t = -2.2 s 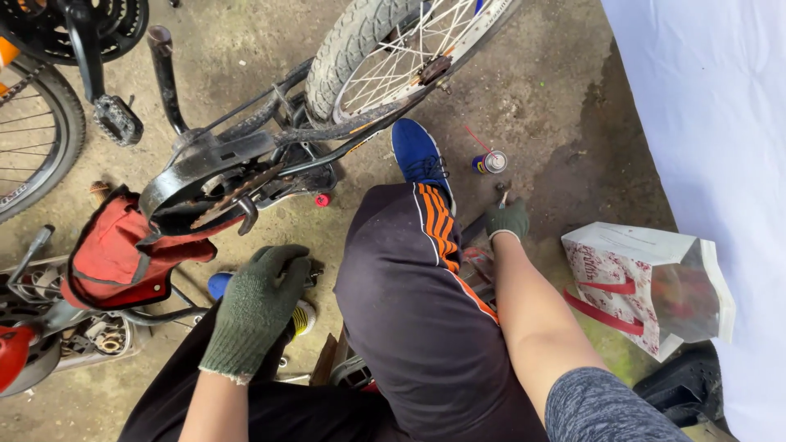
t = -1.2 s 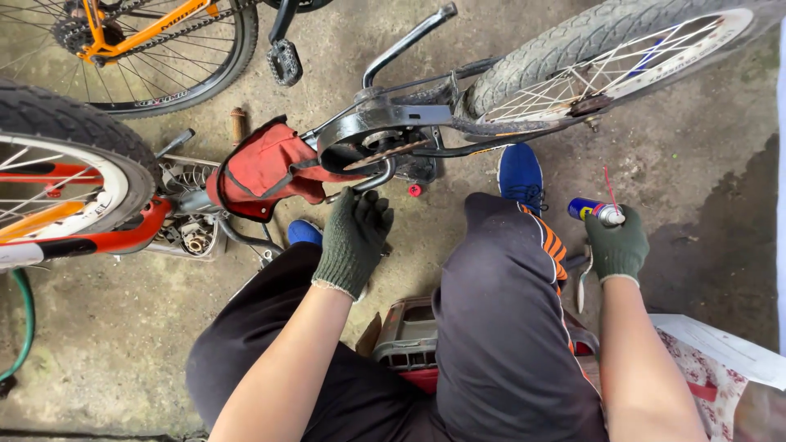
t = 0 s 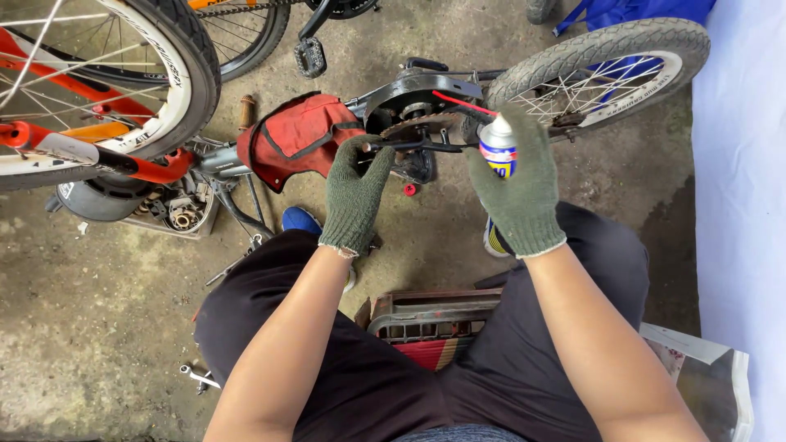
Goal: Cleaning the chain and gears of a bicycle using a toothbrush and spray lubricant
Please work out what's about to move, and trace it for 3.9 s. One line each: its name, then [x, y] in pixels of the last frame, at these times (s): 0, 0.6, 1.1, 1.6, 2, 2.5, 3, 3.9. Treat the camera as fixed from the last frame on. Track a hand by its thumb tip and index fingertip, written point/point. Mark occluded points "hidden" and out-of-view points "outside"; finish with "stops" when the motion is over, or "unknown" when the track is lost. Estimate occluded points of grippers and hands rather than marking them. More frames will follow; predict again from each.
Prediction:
blue spray lubricant can with red straw: [499, 150] [471, 177] [475, 171] [466, 169] [463, 168] [481, 164] [493, 162] [494, 160]
right hand: [476, 162]/[505, 111] [452, 175]/[464, 140] [458, 167]/[468, 132] [452, 167]/[456, 130] [446, 163]/[450, 130] [462, 158]/[472, 125] [471, 156]/[490, 122] [476, 155]/[493, 119]

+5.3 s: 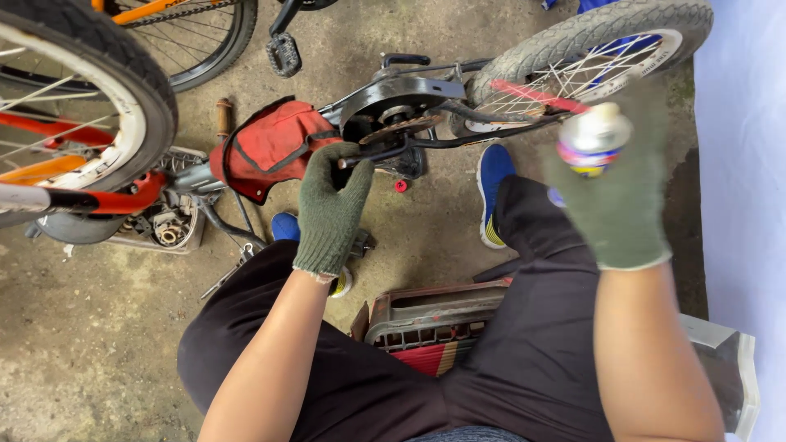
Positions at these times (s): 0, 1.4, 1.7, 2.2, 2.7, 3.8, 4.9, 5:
blue spray lubricant can with red straw: [589, 147] [545, 200] stops
white and teal toothbrush: hidden [553, 271] [553, 271] [559, 277] [768, 214] [434, 158] [465, 154] [498, 158]
bicycle crankset with rusty chainring and black arms: [399, 133] [416, 132] [414, 132] [403, 137] stops
left hand: [365, 164]/[358, 153] [340, 178]/[336, 171] [340, 177]/[337, 174] [338, 176]/[330, 177] [343, 162]/[332, 162] [347, 167]/[346, 171] [341, 174]/[344, 181] [388, 193]/[390, 195]
right hand: [552, 148]/[632, 83] [560, 234]/[570, 256] [539, 286]/[549, 284] [544, 285]/[550, 290] [735, 241]/[725, 248] [452, 157]/[448, 140] [477, 157]/[485, 140] [508, 163]/[518, 148]

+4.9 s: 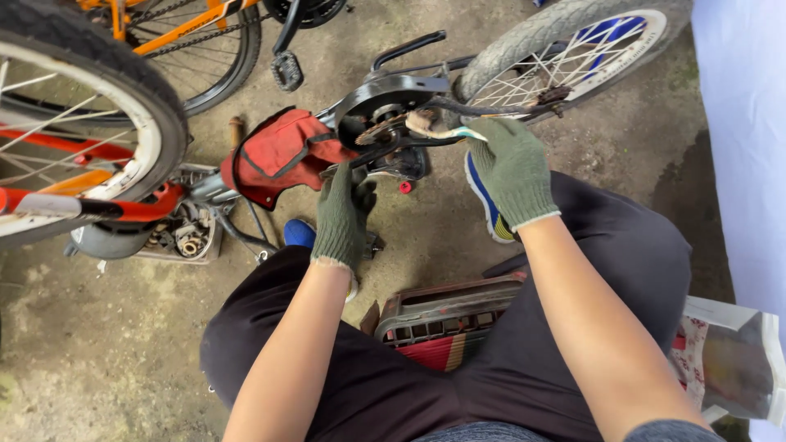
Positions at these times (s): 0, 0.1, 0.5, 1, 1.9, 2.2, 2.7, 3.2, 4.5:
blue spray lubricant can with red straw: [547, 186] [547, 186] [547, 186] [547, 186] [547, 190] [585, 186] [750, 151] [560, 212] [489, 214]
white and teal toothbrush: [451, 133] [475, 128] [455, 167] [460, 167] [444, 166] [459, 167] [417, 186] [396, 190] [402, 177]
left hand: [342, 166]/[345, 173] [386, 180]/[389, 184] [465, 177]/[456, 169] [450, 181]/[452, 204] [439, 202]/[444, 202] [452, 200]/[463, 199] [418, 198]/[433, 204] [423, 200]/[419, 200] [401, 204]/[421, 199]
right hand: [466, 138]/[472, 122] [490, 136]/[499, 123] [464, 199]/[464, 180] [627, 199]/[658, 193] [529, 195]/[549, 188] [579, 190]/[596, 186] [723, 134]/[753, 107] [526, 185]/[634, 142] [458, 220]/[484, 175]

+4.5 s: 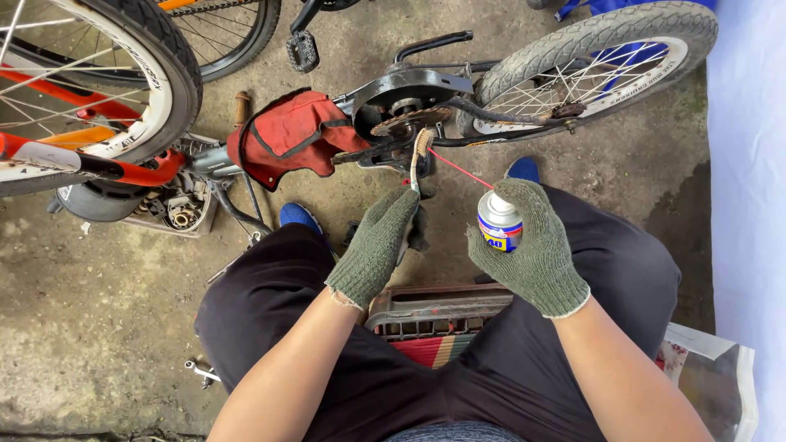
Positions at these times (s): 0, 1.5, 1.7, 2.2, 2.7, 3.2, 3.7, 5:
blue spray lubricant can with red straw: [500, 222] [506, 212] [505, 213] [505, 215] [505, 216] [511, 213] [516, 210] [572, 201]
white and teal toothbrush: [415, 176] [421, 182] [420, 182] [420, 183] [421, 183] [424, 184] [423, 184] [431, 180]
left hand: [409, 202]/[428, 199] [413, 204]/[432, 203] [414, 204]/[433, 202] [415, 204]/[433, 204] [416, 204]/[436, 204] [420, 203]/[441, 204] [422, 199]/[442, 202] [441, 193]/[445, 187]
right hand: [466, 225]/[499, 183] [474, 219]/[508, 172] [475, 217]/[507, 174] [470, 220]/[506, 173] [474, 226]/[504, 177] [481, 223]/[508, 172] [491, 217]/[517, 172] [554, 206]/[593, 202]

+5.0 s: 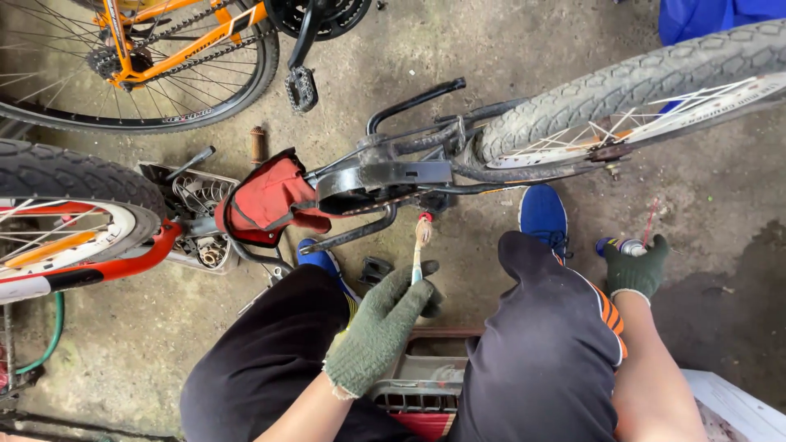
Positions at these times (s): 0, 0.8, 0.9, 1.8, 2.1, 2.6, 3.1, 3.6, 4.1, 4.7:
white and teal toothbrush: [418, 263] [423, 308] [437, 286] [414, 236] [403, 213] [435, 198] [422, 207] [420, 203] [425, 202] [449, 203]
bicycle crankset with rusty chainring and black arms: [387, 203] [387, 203] [387, 203] [392, 193] [389, 196] [395, 195] [390, 199] [383, 204] [393, 189] [398, 189]
left hand: [425, 284]/[438, 266] [431, 335]/[468, 295] [447, 305]/[456, 269] [347, 236]/[352, 226] [341, 230]/[346, 230] [334, 228]/[338, 219] [339, 229]/[337, 215] [337, 231]/[336, 224] [341, 218]/[342, 211] [340, 220]/[341, 217]
right hand: [601, 243]/[657, 238] [545, 362]/[548, 314] [487, 363]/[493, 313] [440, 244]/[432, 224] [437, 220]/[431, 190] [472, 203]/[464, 187] [452, 211]/[443, 194] [466, 200]/[460, 184] [464, 201]/[454, 173] [463, 210]/[468, 195]

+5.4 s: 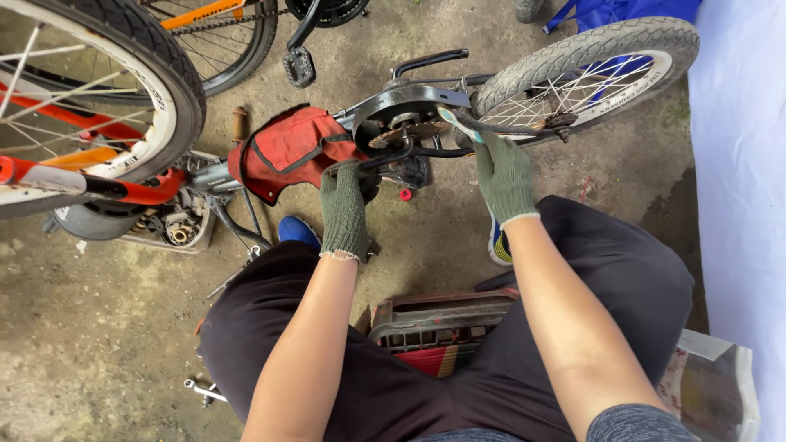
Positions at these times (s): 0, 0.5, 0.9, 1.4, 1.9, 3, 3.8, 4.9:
white and teal toothbrush: [461, 125] [465, 152] [448, 141] [457, 141] [452, 147] [446, 157] [447, 157] [462, 133]
left hand: [358, 160]/[354, 165] [357, 163]/[352, 165] [358, 161]/[351, 164] [359, 163]/[352, 165] [357, 164]/[352, 167] [359, 164]/[356, 168] [360, 164]/[357, 169] [401, 150]/[389, 137]
right hand: [477, 144]/[477, 134] [474, 168]/[478, 159] [455, 154]/[457, 146] [463, 160]/[467, 154] [461, 161]/[461, 158] [449, 171]/[459, 163] [449, 171]/[458, 162] [485, 131]/[483, 118]

